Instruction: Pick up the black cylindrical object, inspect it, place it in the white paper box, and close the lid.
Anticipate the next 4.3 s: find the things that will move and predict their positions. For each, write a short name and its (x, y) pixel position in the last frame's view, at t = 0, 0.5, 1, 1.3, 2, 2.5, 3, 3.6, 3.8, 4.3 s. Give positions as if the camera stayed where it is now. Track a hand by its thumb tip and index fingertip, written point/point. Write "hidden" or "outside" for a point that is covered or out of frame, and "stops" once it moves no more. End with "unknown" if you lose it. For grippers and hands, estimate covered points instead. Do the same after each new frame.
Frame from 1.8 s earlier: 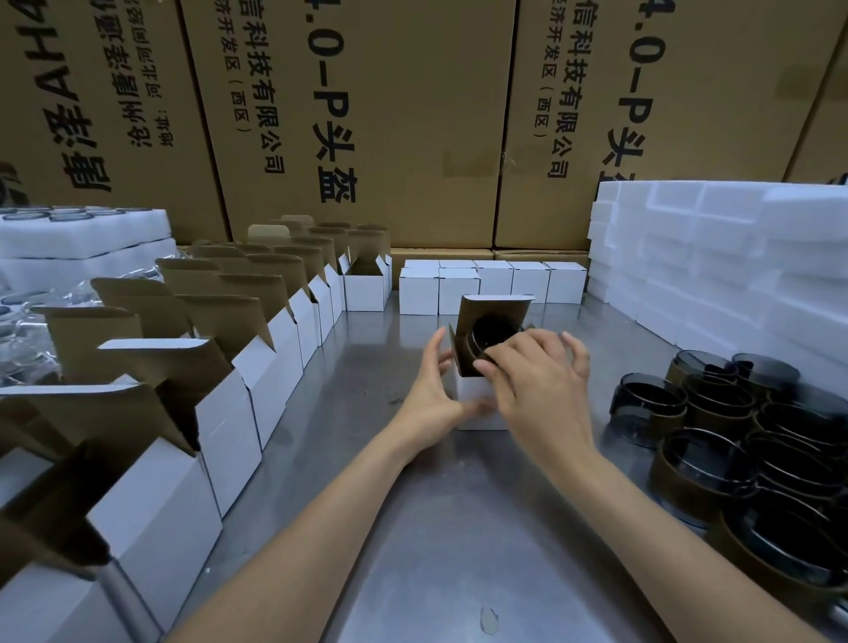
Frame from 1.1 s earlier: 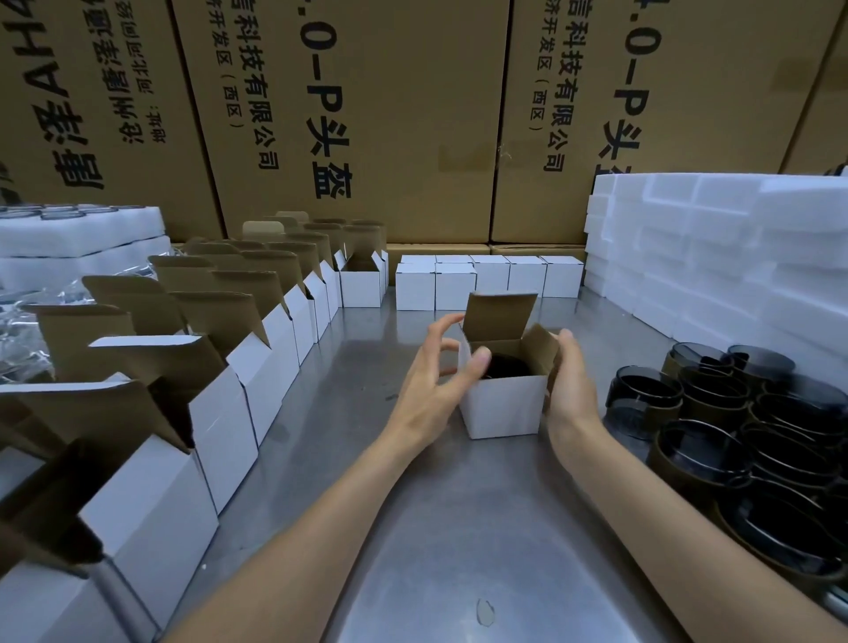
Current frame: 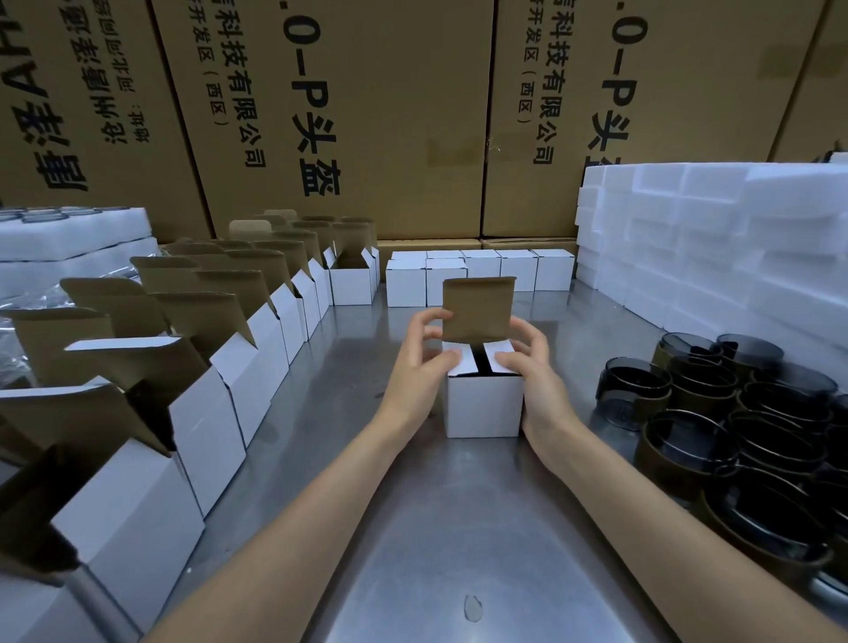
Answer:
white paper box: (482, 395) (484, 395) (486, 399) (483, 392) (492, 312) (484, 281) stops
left hand: (456, 350)/(454, 313) (467, 350)/(486, 351) (497, 357)/(495, 346) (472, 352)/(490, 342) (450, 328)/(463, 332) (448, 314)/(460, 325) (450, 313)/(460, 329) (442, 312)/(453, 327) (443, 331)/(447, 333) (429, 373)/(438, 368)
right hand: (495, 358)/(500, 319) (513, 337)/(488, 344) (514, 331)/(491, 345) (505, 357)/(494, 343) (499, 321)/(493, 292) (497, 295)/(489, 265) (492, 297)/(484, 266) (498, 319)/(501, 303) (553, 313)/(579, 301) (603, 335)/(624, 323)

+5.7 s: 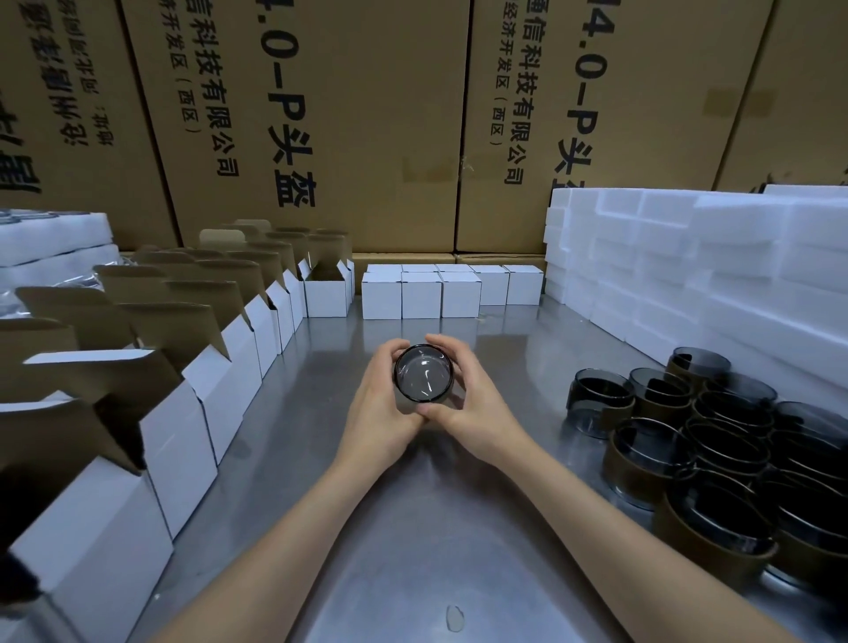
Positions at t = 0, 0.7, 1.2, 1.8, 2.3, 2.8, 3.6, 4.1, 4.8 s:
black glass cup with brown sleeve: (424, 374) (461, 363) (465, 365) (441, 356) (439, 357) (445, 357) (443, 361) (444, 356) (440, 353)
left hand: (428, 413)/(412, 349) (471, 403)/(443, 342) (467, 406)/(443, 340) (448, 383)/(415, 330) (446, 386)/(417, 333) (451, 391)/(411, 321) (445, 391)/(425, 331) (452, 389)/(406, 319) (441, 389)/(405, 329)
right hand: (419, 412)/(423, 341) (478, 332)/(440, 368) (471, 343)/(436, 351) (451, 347)/(415, 367) (445, 348)/(428, 357) (436, 358)/(438, 356) (435, 356)/(444, 352) (437, 358)/(443, 353) (442, 357)/(441, 344)

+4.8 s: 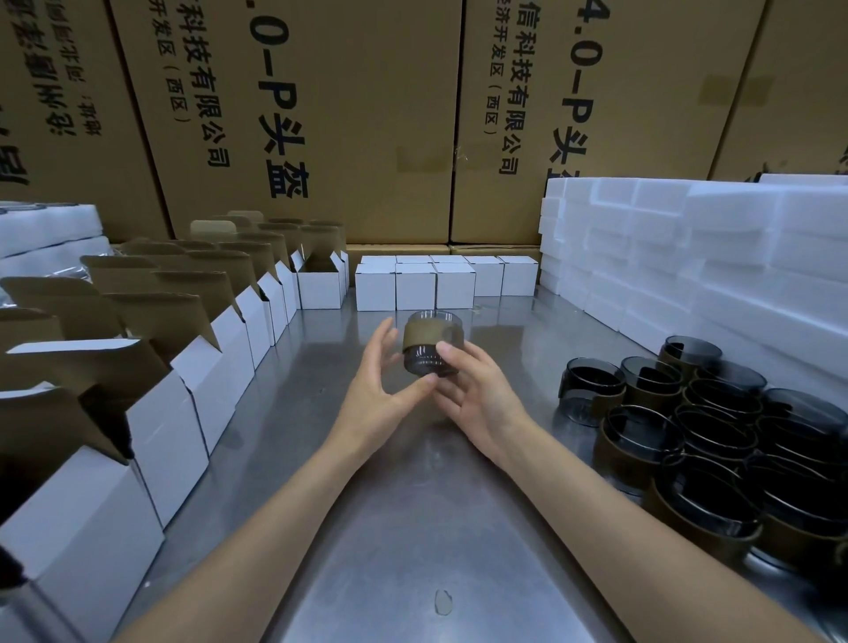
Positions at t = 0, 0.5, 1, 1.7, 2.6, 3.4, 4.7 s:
black glass cup with brown sleeve: (432, 343) (439, 373) (423, 381) (418, 373) (428, 400) (428, 400) (424, 412)
white paper box: (321, 285) (321, 285) (321, 285) (322, 280) (377, 319) (423, 357) (428, 365)
left hand: (432, 379)/(397, 319) (420, 403)/(427, 359) (366, 377)/(373, 346) (340, 309)/(344, 276) (417, 317)/(413, 326) (427, 329)/(408, 323) (431, 363)/(390, 315)
right hand: (434, 347)/(433, 335) (417, 395)/(445, 338) (392, 402)/(429, 353) (431, 352)/(428, 350) (444, 345)/(435, 364) (445, 333)/(451, 330) (407, 411)/(428, 418)

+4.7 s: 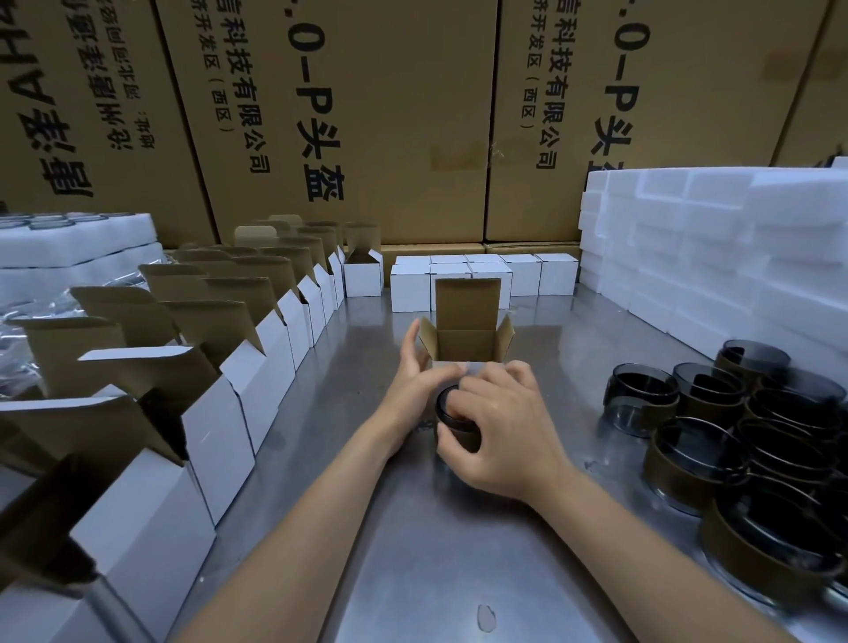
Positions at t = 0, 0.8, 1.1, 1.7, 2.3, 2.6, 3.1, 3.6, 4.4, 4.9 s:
black glass cup with brown sleeve: (462, 419) (491, 350) (483, 360) (483, 360) hidden hidden hidden hidden hidden hidden
white paper box: (466, 370) (484, 386) (485, 387) (488, 390) (488, 395) (490, 397) (489, 396) (481, 371) (530, 289) (525, 285)
left hand: (469, 368)/(427, 317) (488, 385)/(452, 329) (490, 385)/(448, 333) (447, 322)/(465, 306) (448, 349)/(483, 344) (498, 358)/(490, 346) (484, 353)/(496, 349) (443, 328)/(457, 312) (451, 304)/(470, 317) (452, 303)/(466, 312)
right hand: (446, 418)/(467, 424) (489, 356)/(487, 369) (508, 341)/(496, 332) (528, 340)/(508, 336) (518, 346)/(490, 344) (519, 337)/(493, 342) (509, 355)/(498, 346) (463, 369)/(478, 355) (525, 296)/(536, 271) (521, 296)/(539, 269)

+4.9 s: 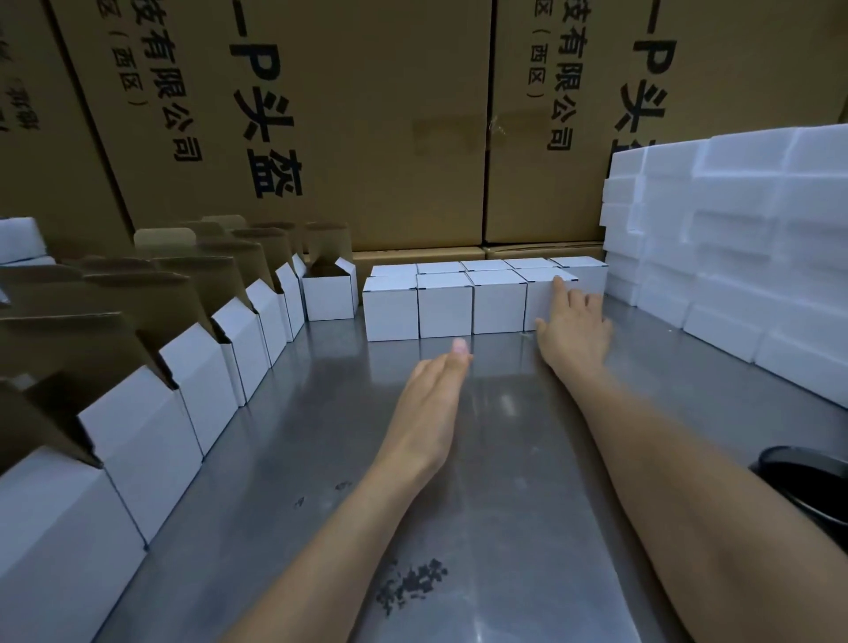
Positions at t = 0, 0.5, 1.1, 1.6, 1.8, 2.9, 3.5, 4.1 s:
black glass cup with brown sleeve: (804, 484) (804, 484) (804, 484) (580, 464) (523, 480) (557, 447) (574, 467) (571, 476)
left hand: (453, 338)/(473, 346) (456, 339)/(476, 364) (475, 510)/(504, 515) (481, 504)/(505, 502) (472, 517)/(469, 444) (602, 573)/(530, 427) (589, 560)/(544, 412) (590, 545)/(538, 392)
right hand: (542, 316)/(564, 278) (538, 357)/(541, 346) (624, 503)/(639, 460) (557, 466)/(558, 406) (492, 489)/(536, 397) (564, 397)/(536, 421) (586, 404)/(503, 431) (580, 440)/(510, 432)

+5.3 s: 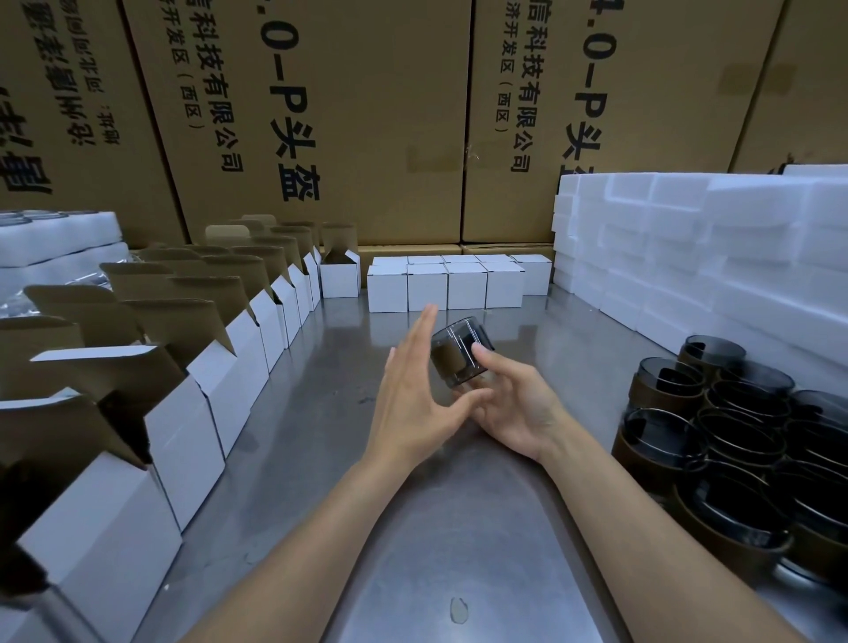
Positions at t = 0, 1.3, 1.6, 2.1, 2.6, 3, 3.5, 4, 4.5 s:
black glass cup with brown sleeve: (461, 351) (454, 351) (451, 359) (451, 386) (433, 389) stops
white paper box: (341, 276) (341, 276) (341, 276) (341, 276) (341, 276) (341, 276) (340, 268) (340, 253) (415, 319)
left hand: (488, 388)/(437, 302) (462, 381)/(431, 318) (454, 387)/(450, 323) (457, 417)/(446, 372) (387, 376)/(405, 346) (357, 312)/(355, 300) (355, 284)/(355, 271) (358, 260)/(356, 248) (415, 322)/(434, 311)
right hand: (467, 347)/(441, 347) (475, 348)/(454, 344) (468, 363)/(447, 336) (434, 387)/(440, 347) (438, 351)/(437, 348) (432, 319)/(420, 342) (436, 315)/(417, 338) (451, 322)/(434, 336) (432, 365)/(441, 355)

